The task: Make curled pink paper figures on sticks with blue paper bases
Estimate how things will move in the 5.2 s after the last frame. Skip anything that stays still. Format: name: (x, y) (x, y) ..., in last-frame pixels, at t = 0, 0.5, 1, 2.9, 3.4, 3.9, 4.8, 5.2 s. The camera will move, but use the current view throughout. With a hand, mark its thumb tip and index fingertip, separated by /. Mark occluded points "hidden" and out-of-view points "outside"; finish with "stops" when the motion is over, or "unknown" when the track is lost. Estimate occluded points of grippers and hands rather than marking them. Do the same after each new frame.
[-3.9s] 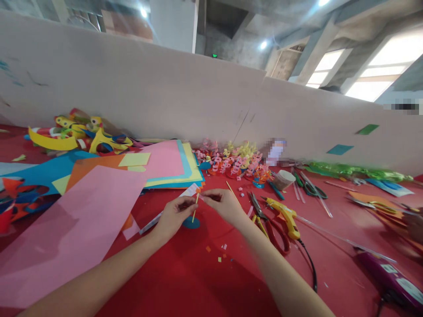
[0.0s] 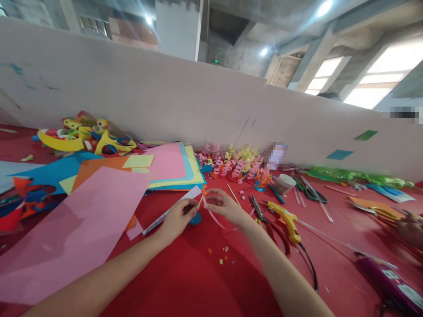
thin pink paper strip: (213, 215) (215, 215) (165, 233) (170, 253) (206, 203) (208, 198) (206, 203) (205, 203)
right hand: (207, 204)/(209, 196) (239, 247)/(227, 243) (188, 208)/(185, 210) (196, 216)/(192, 220) (204, 198)/(201, 189) (210, 207)/(210, 207) (206, 208)/(205, 210) (251, 202)/(248, 202)

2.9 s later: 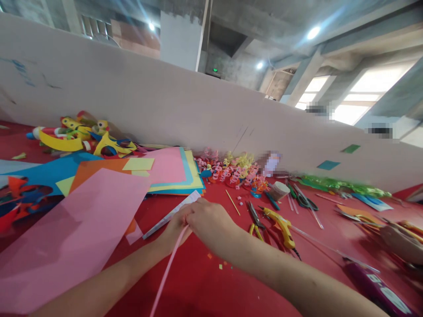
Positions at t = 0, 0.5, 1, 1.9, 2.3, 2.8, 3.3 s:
wooden stick with blue paper base: hidden (203, 219) (203, 216) (202, 214) (202, 210) (199, 207) (196, 205)
thin pink paper strip: (172, 257) (207, 207) (208, 203) (207, 207) (207, 207) (204, 206) (201, 204)
yellow hot glue gun: (281, 224) (281, 224) (281, 224) (281, 224) (281, 224) (284, 218) (244, 206)
left hand: (198, 215)/(198, 219) (204, 218)/(205, 217) (205, 215)/(203, 208) (204, 214)/(205, 210) (205, 212)/(205, 209) (200, 207)/(200, 206) (196, 205)/(195, 201)
right hand: (198, 220)/(193, 224) (205, 202)/(203, 194) (210, 212)/(210, 211) (207, 212)/(206, 214) (249, 207)/(247, 207) (277, 219)/(284, 228) (231, 216)/(231, 217)

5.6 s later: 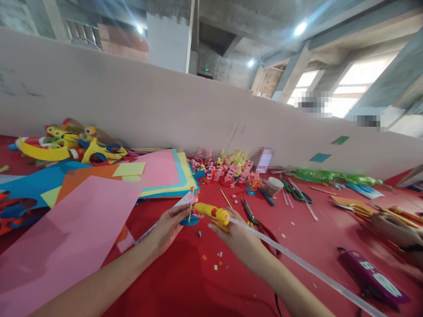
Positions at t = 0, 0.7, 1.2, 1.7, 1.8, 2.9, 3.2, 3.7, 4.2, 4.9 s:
wooden stick with blue paper base: (190, 210) (189, 210) (190, 213) (191, 213) (193, 213) (195, 219) (196, 219) (195, 212) (197, 217) (192, 229)
thin pink paper strip: (194, 202) (193, 207) (193, 210) (195, 207) (197, 208) (199, 208) (199, 208) (200, 213) (200, 233) (171, 265)
yellow hot glue gun: (217, 215) (256, 207) (286, 217) hidden hidden (284, 222) stops
left hand: (191, 210)/(192, 206) (191, 209)/(189, 206) (193, 211)/(192, 207) (194, 212)/(193, 208) (195, 212)/(194, 207) (196, 217)/(195, 216) (197, 217)/(195, 217) (195, 214)/(194, 213) (195, 221)/(195, 218) (201, 231)/(202, 231)
right hand: (211, 223)/(211, 217) (246, 215)/(244, 216) (281, 214)/(281, 223) unknown

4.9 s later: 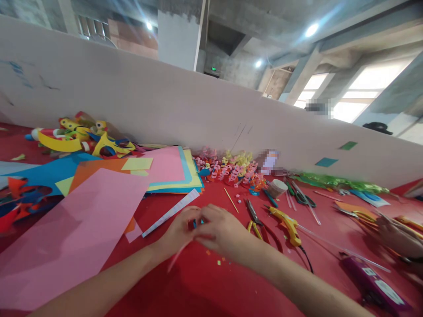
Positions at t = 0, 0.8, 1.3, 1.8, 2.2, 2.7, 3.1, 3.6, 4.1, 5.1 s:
wooden stick with blue paper base: (196, 224) (204, 215) (203, 213) (203, 216) (202, 218) (202, 216) (202, 216) (205, 217) (204, 217) (198, 209)
thin pink paper strip: (177, 255) (210, 211) (207, 207) (207, 209) (207, 209) (207, 206) (208, 206) (209, 209) (206, 210) (202, 204)
left hand: (205, 226)/(206, 227) (204, 218)/(202, 215) (202, 213)/(201, 210) (203, 213)/(202, 212) (202, 214)/(201, 213) (203, 215)/(202, 211) (196, 218)/(201, 206) (203, 220)/(209, 214) (205, 218)/(206, 213) (198, 207)/(197, 204)
right hand: (197, 235)/(195, 237) (210, 216)/(209, 215) (208, 212)/(206, 212) (205, 213)/(203, 213) (203, 213)/(203, 214) (205, 212)/(204, 213) (205, 212)/(204, 213) (209, 214)/(207, 214) (206, 216)/(204, 218) (283, 225)/(287, 229)

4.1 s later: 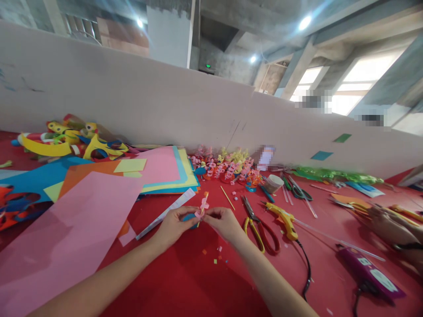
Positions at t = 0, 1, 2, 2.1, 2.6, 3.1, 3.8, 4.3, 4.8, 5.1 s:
wooden stick with blue paper base: (200, 217) (193, 209) (189, 208) (189, 208) (189, 208) stops
thin pink paper strip: (202, 210) (197, 204) (189, 195) (189, 195) (189, 195) (189, 195) (192, 199) (193, 202) (194, 206) (194, 205)
yellow hot glue gun: (284, 217) (283, 216) (218, 209) (217, 209) (214, 210) (219, 208) (227, 206) (290, 205) (278, 217) (278, 217)
left hand: (200, 218)/(201, 213) (192, 207)/(192, 204) (190, 203)/(189, 200) (190, 202)/(189, 201) (190, 204)/(190, 202) stops
right hand: (201, 216)/(200, 218) (281, 220)/(284, 225) (211, 218)/(207, 210) stops

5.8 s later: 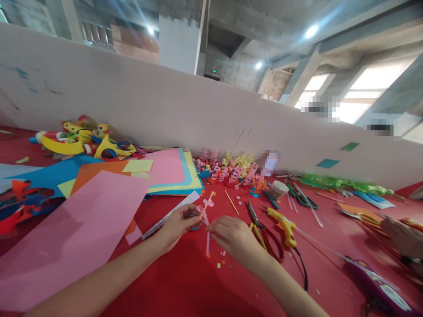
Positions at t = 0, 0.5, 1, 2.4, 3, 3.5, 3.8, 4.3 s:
wooden stick with blue paper base: (202, 213) (196, 227) (212, 229) (204, 214) (204, 213) (206, 214) (204, 213) (202, 212)
thin pink paper strip: (206, 217) (206, 227) (219, 227) (209, 206) (206, 207) (207, 211) (206, 209) (204, 207)
left hand: (204, 219)/(200, 212) (207, 230)/(207, 230) (209, 231)/(203, 222) (204, 217)/(202, 209) (207, 221)/(205, 214) (208, 224)/(204, 215) (206, 223)/(204, 218) (205, 220)/(202, 217)
right hand: (211, 233)/(206, 233) (206, 222)/(202, 219) (211, 216)/(206, 215) (209, 214)/(216, 211) (206, 217)/(215, 212) (207, 220)/(213, 214) (206, 219)/(213, 215) (210, 215)/(215, 212)

